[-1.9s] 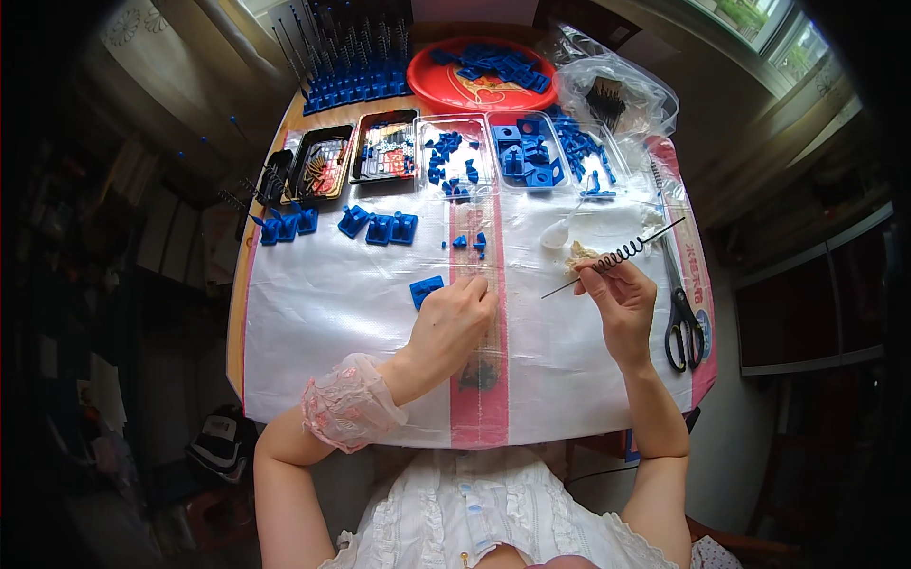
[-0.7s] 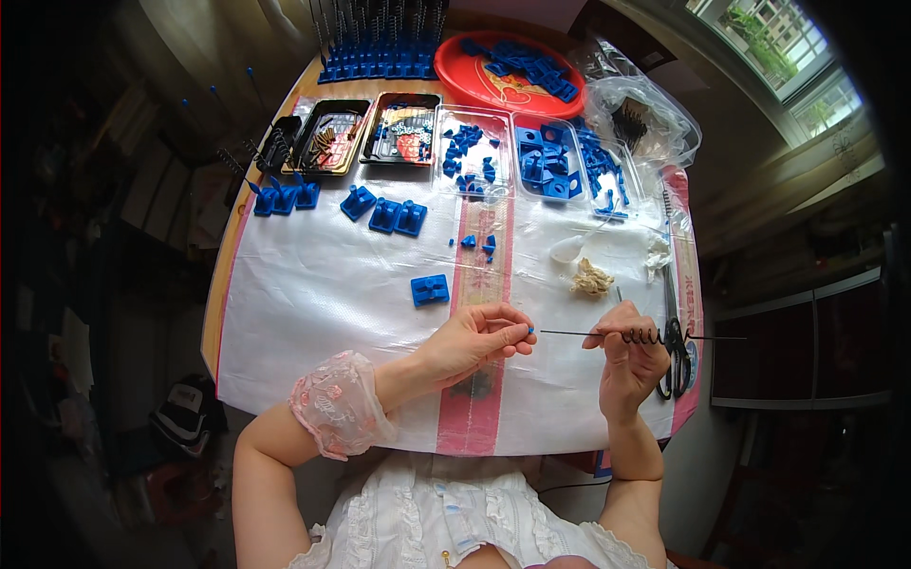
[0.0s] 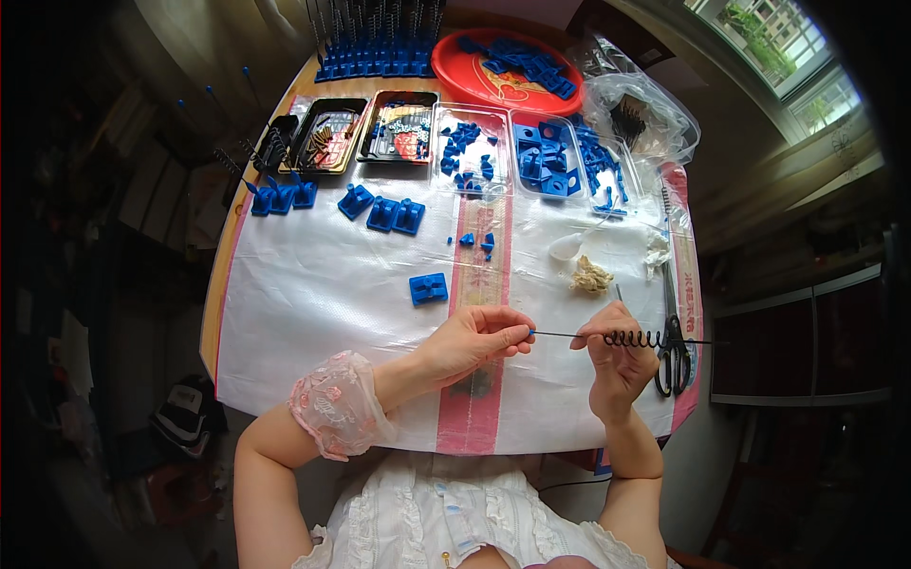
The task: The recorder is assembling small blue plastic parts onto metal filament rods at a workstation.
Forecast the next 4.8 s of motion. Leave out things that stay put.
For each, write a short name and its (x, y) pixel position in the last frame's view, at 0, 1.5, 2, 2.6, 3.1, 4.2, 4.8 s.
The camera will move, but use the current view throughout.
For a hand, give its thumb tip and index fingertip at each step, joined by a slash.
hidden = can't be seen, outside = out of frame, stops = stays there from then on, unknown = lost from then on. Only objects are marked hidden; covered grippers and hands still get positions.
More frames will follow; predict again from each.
thin metal rod with black coil spring: (629, 339) (628, 340) (627, 340) (625, 341) (622, 343) (615, 331) (616, 313)
right hand: (583, 334)/(585, 333) (580, 336)/(583, 335) (577, 336)/(581, 335) (575, 338)/(580, 337) (570, 340)/(577, 337) (562, 332)/(568, 335) (563, 318)/(568, 326)

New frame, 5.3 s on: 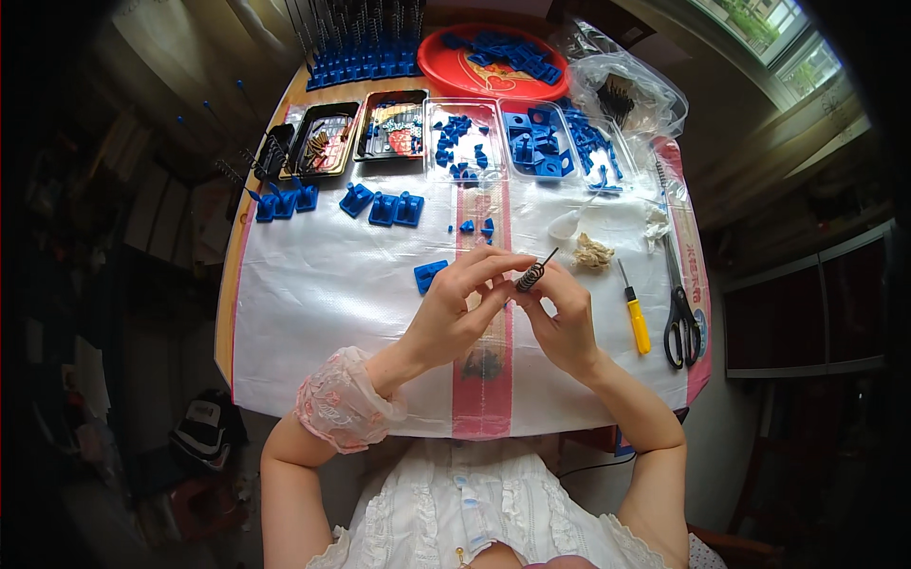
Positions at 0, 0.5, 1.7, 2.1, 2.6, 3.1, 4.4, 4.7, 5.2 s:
crumpled beige rag: (592, 255) (592, 255) (533, 310) (529, 310) (529, 312) (568, 281) hidden hidden hidden
right hand: (513, 292)/(517, 285) (550, 279)/(551, 268) (535, 315)/(538, 306) (513, 316)/(516, 305) (516, 313)/(523, 308) (561, 279)/(566, 274) (623, 248)/(607, 259) (626, 254)/(616, 269) (624, 254)/(615, 273)

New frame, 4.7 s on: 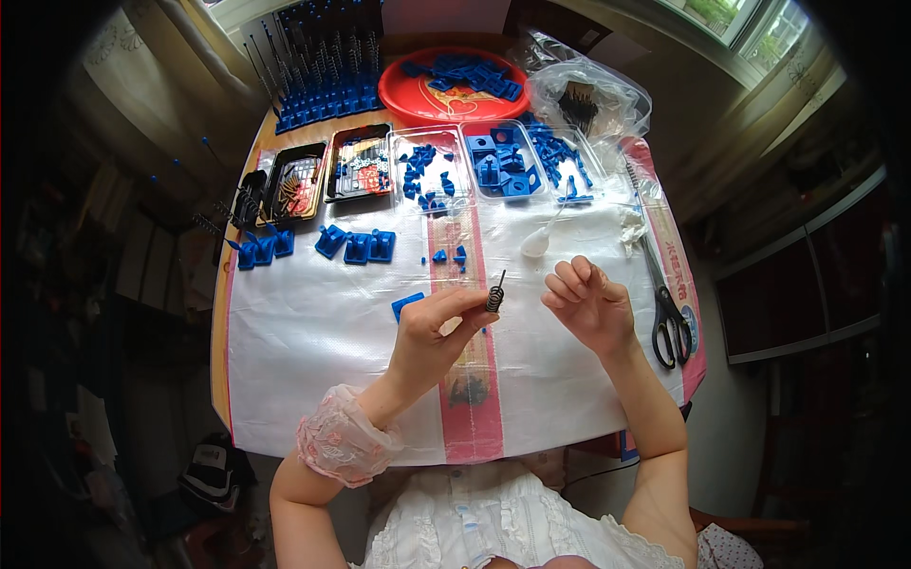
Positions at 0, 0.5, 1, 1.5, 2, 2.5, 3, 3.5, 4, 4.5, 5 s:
thin metal rod with black coil spring: (494, 299) (495, 298) (495, 298) (504, 305) (509, 304) (514, 299) (516, 301) (510, 297) stops
small blue plastic cone: (438, 256) (438, 256) (438, 256) (438, 256) (438, 256) (438, 256) (466, 250) (507, 241) (525, 262) (528, 264) hidden
left hand: (491, 318)/(493, 296) (491, 318)/(493, 296) (492, 317)/(493, 296) (498, 322)/(500, 299) (492, 318)/(499, 294) (430, 273)/(435, 263) (439, 258)/(437, 253) (503, 232)/(515, 238) (521, 245)/(534, 266) (525, 245)/(534, 270) (524, 273)/(524, 256)
right hand: (599, 265)/(590, 282) (597, 265)/(590, 286) (596, 269)/(586, 288) (524, 323)/(523, 294) (500, 316)/(503, 298) (504, 311)/(505, 292) (506, 313)/(511, 296) (501, 310)/(504, 292) stops

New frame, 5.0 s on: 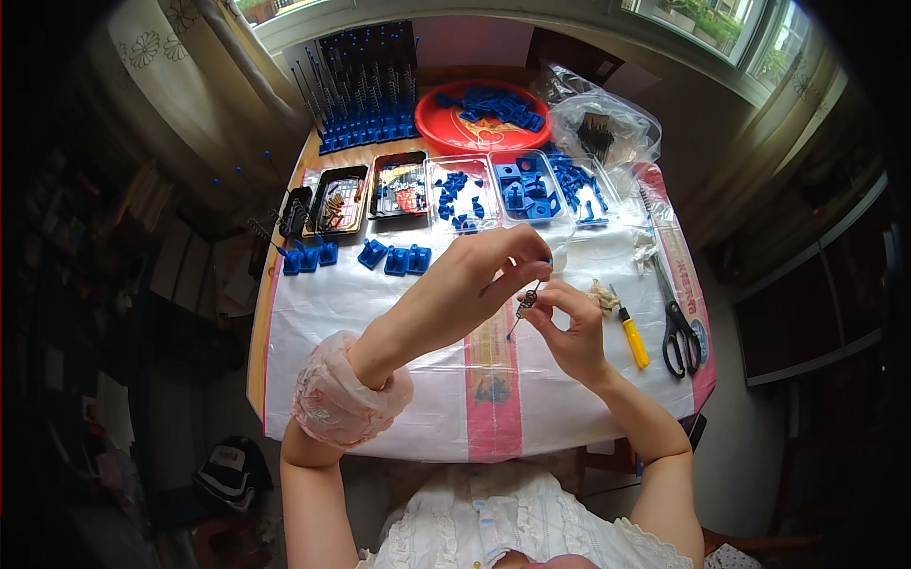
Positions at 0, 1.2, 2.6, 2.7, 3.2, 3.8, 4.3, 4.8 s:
thin metal rod with black coil spring: (527, 302) (534, 306) (545, 310) (544, 310) (541, 309) (576, 304) (589, 300) (583, 299)
small blue plastic cone: hidden (548, 290) (562, 296) (562, 298) (559, 297) (606, 276) (622, 270) (610, 269)
left hand: (542, 277)/(542, 264) (456, 294)/(460, 304) (432, 304)/(431, 299) (432, 300)/(431, 295) (470, 268)/(470, 264) (510, 353)/(506, 340) (510, 355)/(515, 352) (511, 360)/(515, 354)
right hand: (521, 314)/(525, 299) (525, 316)/(529, 300) (534, 319)/(538, 304) (534, 320)/(536, 304) (531, 320)/(534, 304) (572, 307)/(576, 294) (595, 297)/(591, 290) (584, 299)/(582, 291)

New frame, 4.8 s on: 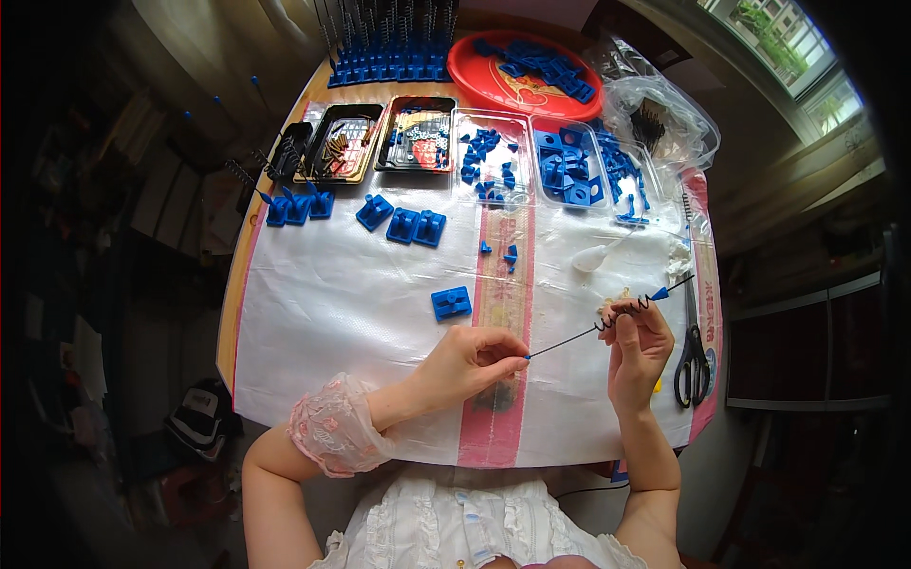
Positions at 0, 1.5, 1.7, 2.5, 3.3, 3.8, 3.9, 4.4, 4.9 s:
thin metal rod with black coil spring: (618, 316) (609, 314) (608, 314) (615, 315) (563, 341) (531, 339) (530, 339) (541, 344) (541, 344)
tiny blue end cap: (527, 356) (523, 364) (522, 365) (526, 365) hidden hidden hidden (613, 346) (613, 346)
small blue plastic cone: (660, 294) (649, 289) (646, 291) (657, 289) (539, 344) (507, 338) stops
left hand: (520, 364)/(526, 357) (522, 371)/(525, 361) (521, 373)/(524, 365) (523, 373)/(525, 365) (497, 334)/(484, 338) (451, 329)/(450, 293) (447, 325)/(449, 291) (457, 313)/(456, 281) (466, 307)/(469, 281)
right hand: (619, 316)/(618, 305) (610, 312)/(610, 303) (608, 312)/(609, 305) (617, 309)/(619, 304) (567, 344)/(575, 336) (541, 348)/(546, 340) (540, 349)/(546, 341) (601, 295)/(615, 268) (585, 268)/(595, 246)

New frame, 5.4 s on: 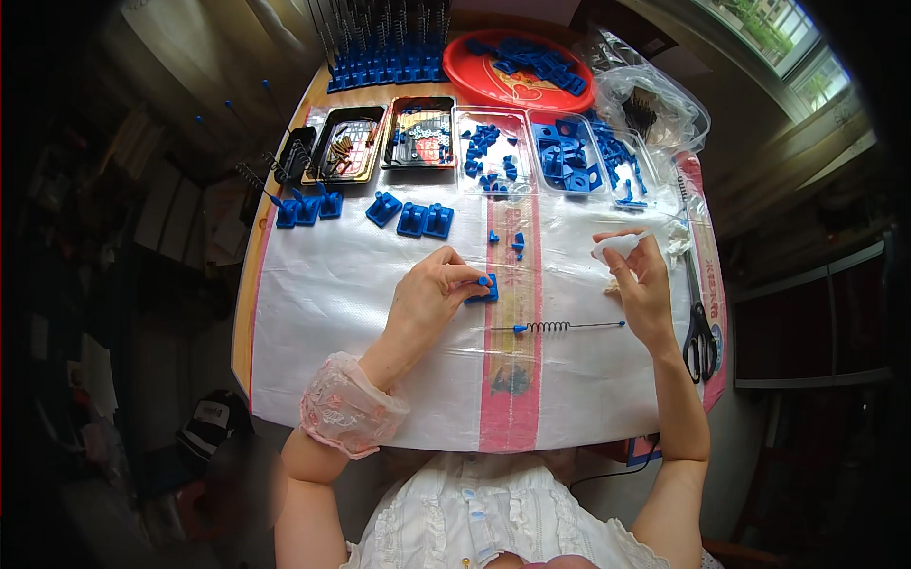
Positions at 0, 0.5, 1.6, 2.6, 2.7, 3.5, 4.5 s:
small white glue bottle: (615, 249) (614, 262) (596, 282) (595, 286) (596, 286) (602, 283) (604, 280)
left hand: (480, 292)/(487, 279) (479, 290)/(486, 276) (471, 294)/(467, 265) (471, 294)/(467, 265) unknown
right hand: (603, 250)/(610, 240) (601, 267)/(610, 253) (604, 272)/(598, 274) (593, 277)/(592, 282) (593, 277)/(592, 282) (594, 275)/(596, 278) (595, 274)/(599, 277)

